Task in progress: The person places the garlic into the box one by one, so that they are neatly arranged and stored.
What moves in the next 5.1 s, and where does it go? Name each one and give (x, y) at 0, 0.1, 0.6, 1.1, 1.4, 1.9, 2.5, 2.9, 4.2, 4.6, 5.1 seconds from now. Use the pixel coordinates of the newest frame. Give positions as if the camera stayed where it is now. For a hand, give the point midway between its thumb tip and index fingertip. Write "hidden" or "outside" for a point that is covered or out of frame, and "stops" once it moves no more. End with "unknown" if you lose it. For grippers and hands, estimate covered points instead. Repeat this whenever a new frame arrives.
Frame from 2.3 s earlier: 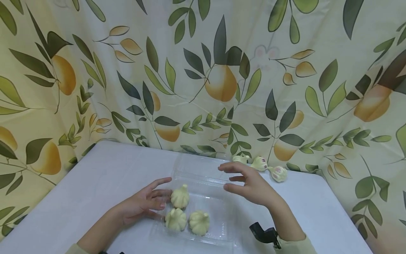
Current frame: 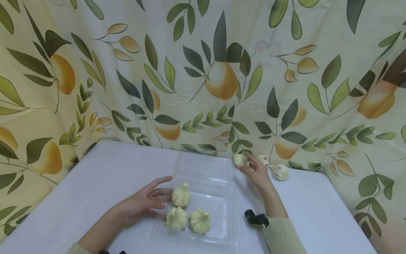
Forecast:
white garlic bulb: (240, 159) (240, 160) (242, 168) (241, 174) (242, 175) (244, 171) (249, 166) (244, 166) (221, 182) (221, 186) (218, 189)
right hand: (249, 159) (249, 159) (251, 161) (249, 165) (245, 170) (248, 168) (252, 163) (247, 164) (224, 181) (223, 185) (222, 187)

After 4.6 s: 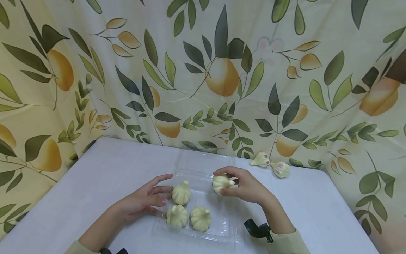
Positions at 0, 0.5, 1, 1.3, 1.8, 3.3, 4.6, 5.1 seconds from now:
white garlic bulb: (221, 184) (219, 187) (217, 196) (216, 200) (209, 202) (202, 199) stops
right hand: (224, 183) (223, 185) (222, 195) (221, 200) (216, 204) (215, 190) (261, 159) (267, 160)

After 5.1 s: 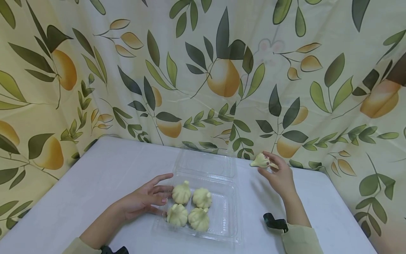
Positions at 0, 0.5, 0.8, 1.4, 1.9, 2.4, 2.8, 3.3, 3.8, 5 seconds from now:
white garlic bulb: (261, 161) (260, 161) (255, 162) (247, 167) (254, 181) (253, 178) (252, 178) (253, 173) (251, 169) (240, 171)
right hand: (268, 160) (267, 164) (265, 166) (251, 168) (254, 175) (256, 172) (254, 174) (255, 172) (254, 167) (242, 172)

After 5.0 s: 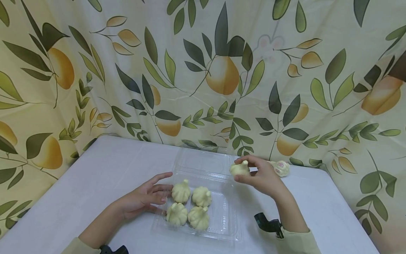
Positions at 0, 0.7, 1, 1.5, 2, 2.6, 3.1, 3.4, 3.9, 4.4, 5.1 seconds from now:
white garlic bulb: (239, 170) (233, 175) (231, 179) (225, 186) (222, 194) (220, 197) (220, 199) stops
right hand: (241, 170) (235, 176) (232, 180) (227, 187) (223, 195) (224, 200) (223, 202) (223, 200) (231, 189) (244, 180) (257, 167)

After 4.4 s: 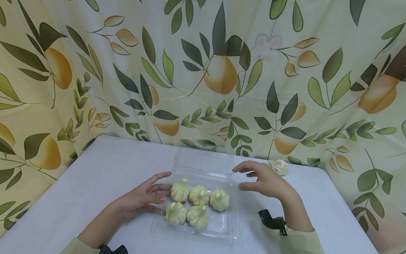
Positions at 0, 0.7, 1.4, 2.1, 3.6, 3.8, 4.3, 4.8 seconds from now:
white garlic bulb: (279, 167) (279, 167) (279, 167) (279, 167) (263, 174) (261, 172) (255, 170) (250, 170)
right hand: (243, 179) (255, 166) (269, 158) (287, 157) (267, 174) (265, 171) (260, 170) (255, 171)

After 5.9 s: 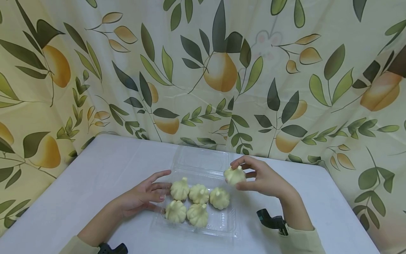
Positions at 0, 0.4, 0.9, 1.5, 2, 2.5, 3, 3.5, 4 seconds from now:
white garlic bulb: (235, 176) (230, 182) (226, 196) (222, 204) (222, 211) (218, 217) (217, 218) (215, 220) (217, 222)
right hand: (241, 178) (237, 184) (233, 197) (228, 206) (227, 212) (223, 220) stops

